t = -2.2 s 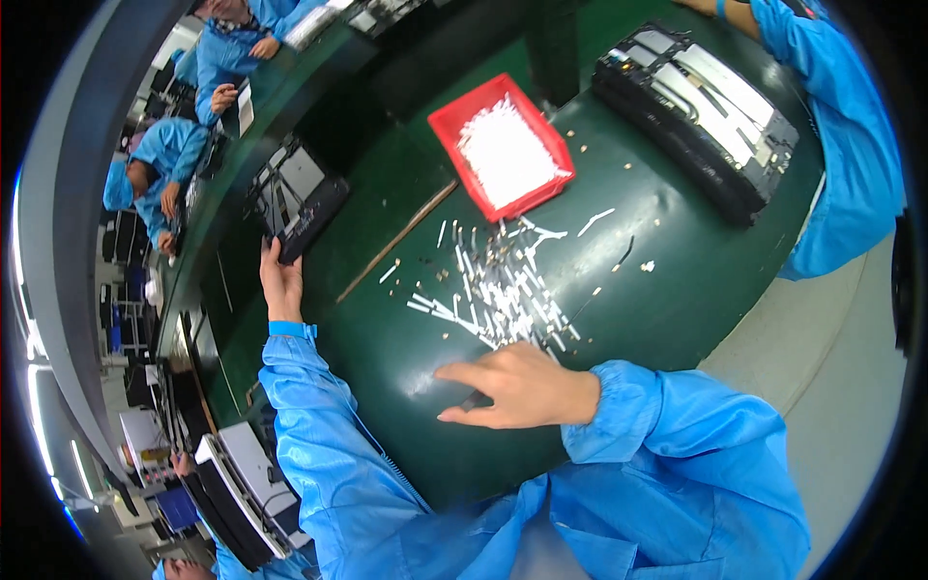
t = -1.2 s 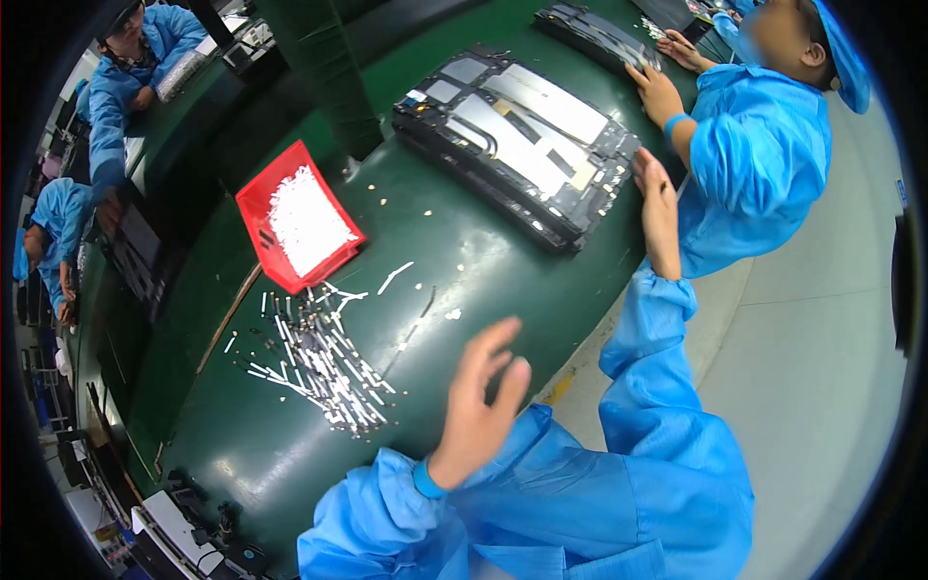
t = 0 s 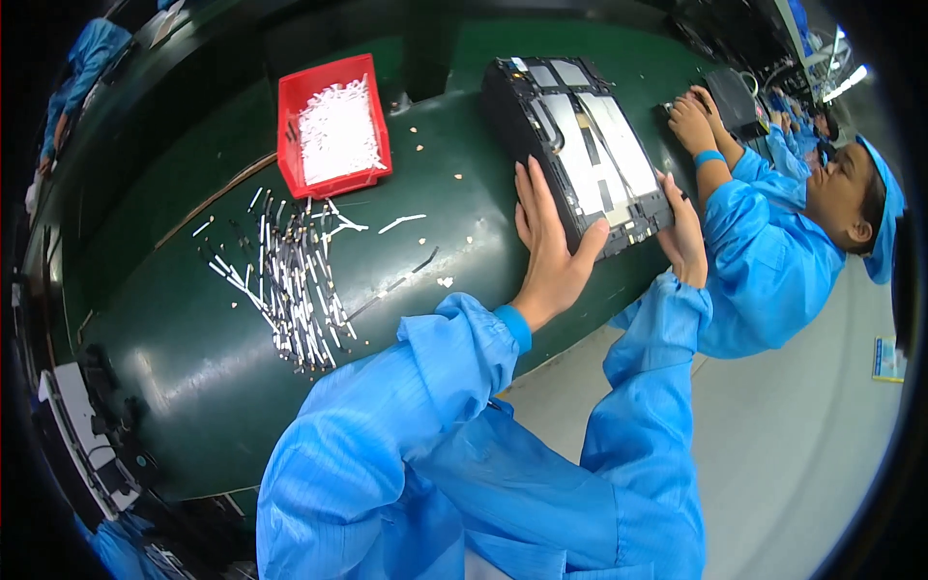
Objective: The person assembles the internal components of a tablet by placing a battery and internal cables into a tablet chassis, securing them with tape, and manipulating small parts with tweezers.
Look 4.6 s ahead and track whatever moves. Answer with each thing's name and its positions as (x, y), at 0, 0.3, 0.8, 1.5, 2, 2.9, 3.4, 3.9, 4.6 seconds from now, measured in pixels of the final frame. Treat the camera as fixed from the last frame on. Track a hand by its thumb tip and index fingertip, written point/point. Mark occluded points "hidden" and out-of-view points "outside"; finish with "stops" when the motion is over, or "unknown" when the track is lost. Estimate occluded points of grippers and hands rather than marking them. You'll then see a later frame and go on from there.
black and silver tablet chassis: (587, 149) (591, 155) (605, 163) (227, 364) (210, 365) (201, 371) stops
thin black flex cable: hidden hidden hidden hidden hidden (251, 411) (216, 407) (222, 441) (198, 427)
black tweezers: hidden hidden hidden hidden hidden (251, 495) (234, 447) (241, 456) (210, 467)
left hand: (604, 225)/(528, 162) (616, 240)/(540, 178) (596, 212)/(534, 164) (182, 492)/(179, 405) (236, 470)/(200, 454) (254, 488)/(225, 467) (220, 466)/(200, 461) (225, 457)/(202, 442) (208, 497)/(201, 473)
right hand: (671, 176)/(643, 170) (676, 177)/(653, 171) (663, 192)/(641, 186) (383, 292)/(366, 252) (298, 339)/(295, 317) (258, 466)/(224, 443) (238, 433)/(209, 411) (241, 442)/(219, 424) (203, 463)/(203, 447)

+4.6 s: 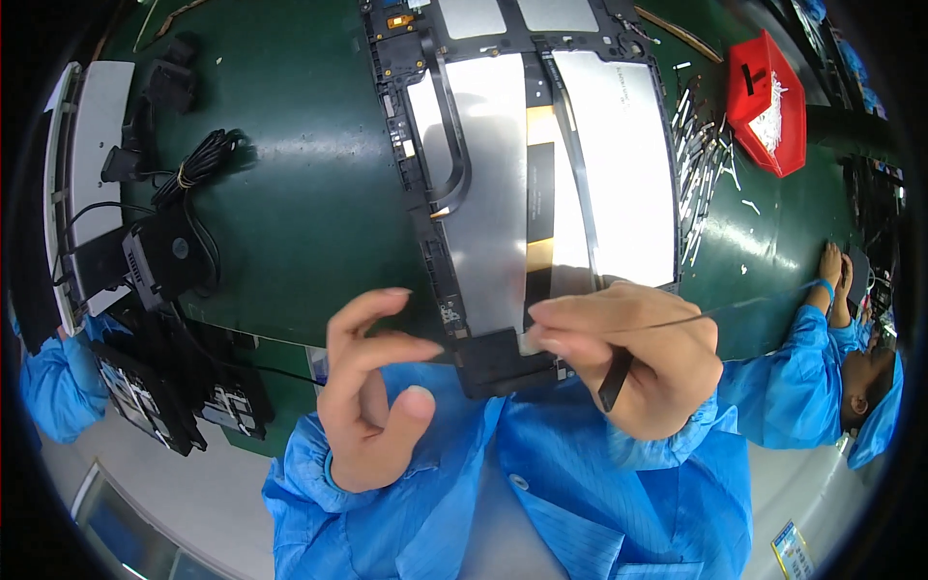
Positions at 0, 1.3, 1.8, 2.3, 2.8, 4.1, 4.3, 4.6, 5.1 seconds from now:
thin black flex cable: (696, 316) (590, 194) (538, 179) (487, 170) (459, 174) (496, 450) (372, 363) (394, 286) (451, 248)
black tweezers: (615, 377) (532, 315) (513, 325) (505, 325) hidden hidden hidden hidden hidden
left hand: (438, 401)/(417, 344) (424, 347)/(427, 314) (442, 328)/(423, 301) (448, 328)/(431, 320) (453, 323)/(429, 317) (489, 361)/(513, 366) (430, 322)/(407, 308) (456, 274)/(434, 248) (465, 249)/(455, 226)
right hand: (537, 353)/(553, 321) (516, 313)/(523, 299) (502, 329)/(514, 309) (498, 326)/(506, 308) (494, 339)/(492, 315) (811, 248)/(808, 215) (796, 108)/(796, 105) (663, 289)/(648, 226) (531, 353)/(519, 320)

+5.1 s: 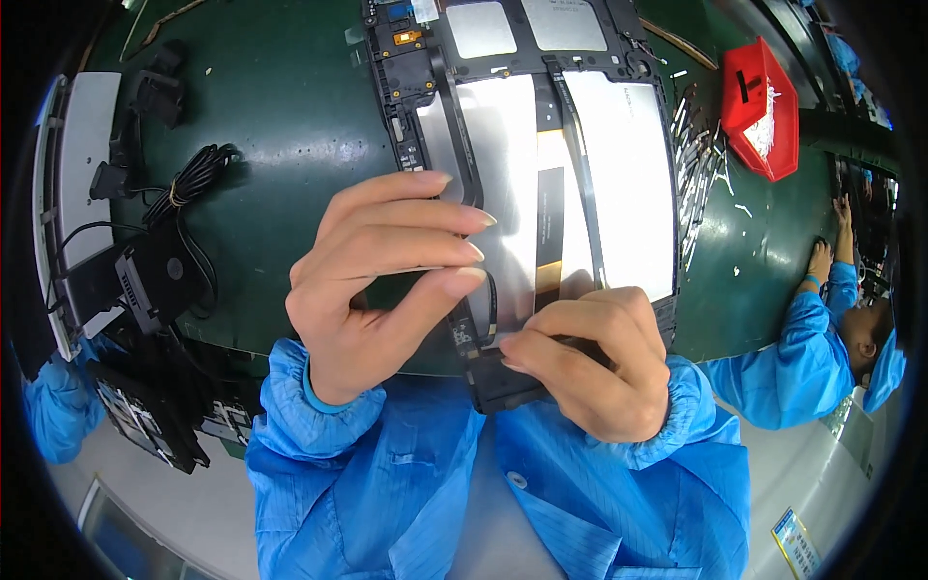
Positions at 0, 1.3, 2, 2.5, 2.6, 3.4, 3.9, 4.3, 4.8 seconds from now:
black and silver tablet chassis: (529, 181) (529, 181) (529, 181) (529, 181) (529, 181) (523, 186) (541, 85) outside outside
thin black flex cable: (457, 268) (503, 226) (511, 188) (505, 206) (505, 206) (505, 206) hidden hidden hidden
black tweezers: hidden hidden hidden hidden hidden hidden hidden (729, 306) (674, 222)
left hand: (472, 270)/(462, 249) (503, 215)/(504, 207) (522, 245)/(510, 174) (499, 395)/(504, 171) (511, 299)/(501, 151) (418, 286)/(368, 156) (272, 365)/(230, 220) outside unknown
right hand: (535, 366)/(525, 337) (530, 367)/(517, 338) (521, 358)/(517, 337) (541, 369)/(545, 343) (551, 384)/(565, 339) (601, 370)/(656, 228) (716, 416)/(672, 189) (692, 323)/(713, 242) (666, 218)/(684, 224)

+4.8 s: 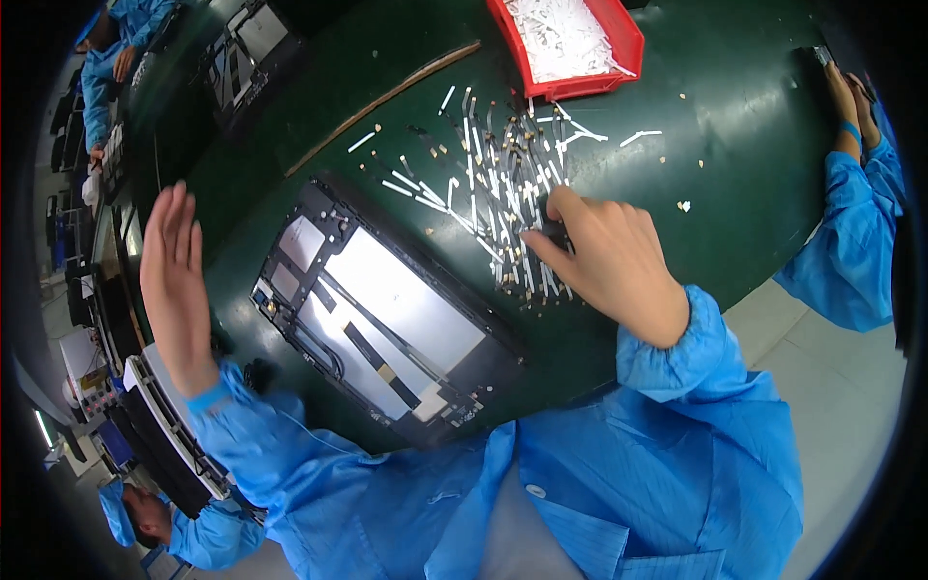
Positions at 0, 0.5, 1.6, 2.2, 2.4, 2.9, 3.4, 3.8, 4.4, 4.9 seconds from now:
thin black flex cable: hidden hidden (476, 320) (380, 348) (388, 340) (368, 337) (355, 344) (353, 344) (408, 439) (395, 442)
black tweezers: (554, 232) (602, 216) (543, 390) (412, 412) (411, 405) (408, 410) (406, 409) (406, 409) (412, 431) (418, 451)
left hand: (138, 242)/(160, 196) (339, 471)/(343, 435) (459, 430)/(455, 427) (405, 482)/(405, 427) (394, 487)/(394, 418) (380, 472)/(415, 445) (399, 434)/(397, 424) (399, 412)/(385, 411) (409, 444)/(404, 425) (409, 450)/(394, 437)
right hand: (540, 236)/(569, 223) (560, 224)/(564, 214) (495, 381)/(494, 359) (405, 417)/(403, 413) (404, 405)/(405, 402) (409, 408)/(402, 402) (413, 409)/(398, 401) (414, 410)/(399, 400) (408, 421)/(397, 407) (420, 445)/(372, 441)

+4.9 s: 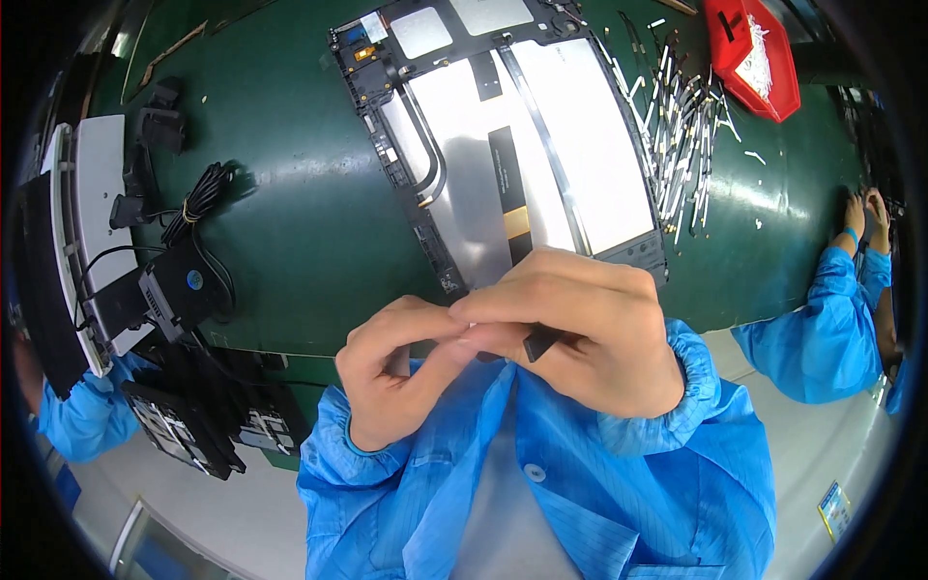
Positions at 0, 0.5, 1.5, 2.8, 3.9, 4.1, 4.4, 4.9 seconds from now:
thin black flex cable: (471, 328) (498, 370) (425, 239) (485, 196) (477, 157) (470, 162) stops
left hand: (464, 348)/(459, 320) (479, 318)/(502, 301) (460, 231)/(448, 214) (477, 179)/(473, 174) (470, 152)/(438, 63) (459, 146)/(400, 33) (476, 142)/(403, 27) (493, 330)/(399, 239)
right hand: (516, 338)/(476, 309) (793, 120)/(787, 106) (533, 309)/(512, 276) (530, 315)/(507, 279) (525, 327)/(527, 290) (508, 352)/(506, 253) (506, 399)/(496, 295) (619, 282)/(646, 165)

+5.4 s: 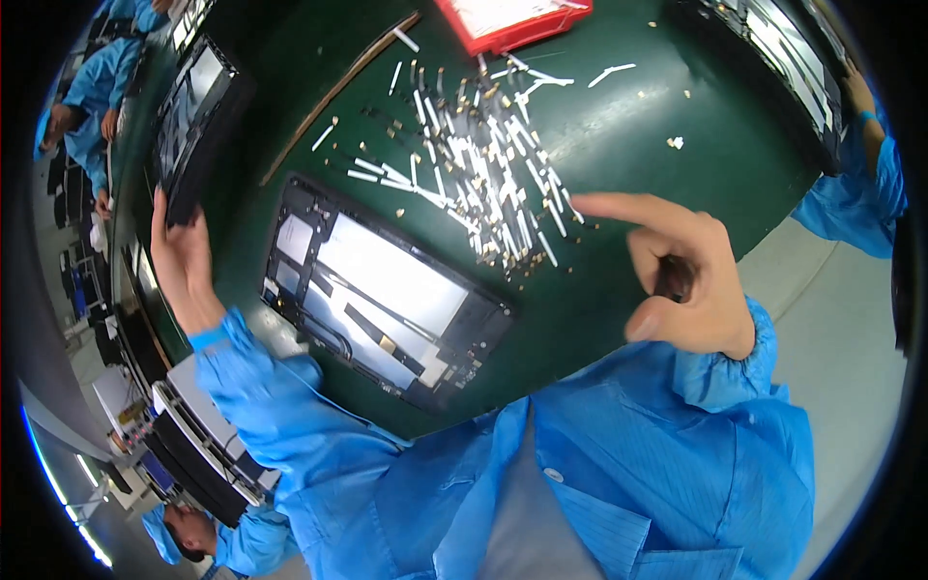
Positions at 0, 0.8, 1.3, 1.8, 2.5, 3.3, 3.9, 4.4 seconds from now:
thin black flex cable: hidden hidden hidden (443, 310) (401, 302) (374, 324) (396, 319) (382, 308)
black tweezers: (673, 278) (492, 184) (554, 181) (479, 419) (432, 362) (421, 377) (425, 397) (420, 370)
left hand: (157, 200)/(164, 184) (328, 394)/(327, 365) (386, 416)/(390, 399) (470, 413)/(467, 404) (407, 441)/(414, 388) (414, 407)/(402, 392) (432, 404)/(428, 402) (409, 388)/(363, 372)
right hand: (602, 339)/(584, 209) (489, 187)/(511, 171) (529, 198)/(545, 190) (447, 416)/(446, 401) (436, 365)/(417, 361) (431, 376)/(413, 367) (426, 401)/(412, 395) (425, 370)/(414, 362)

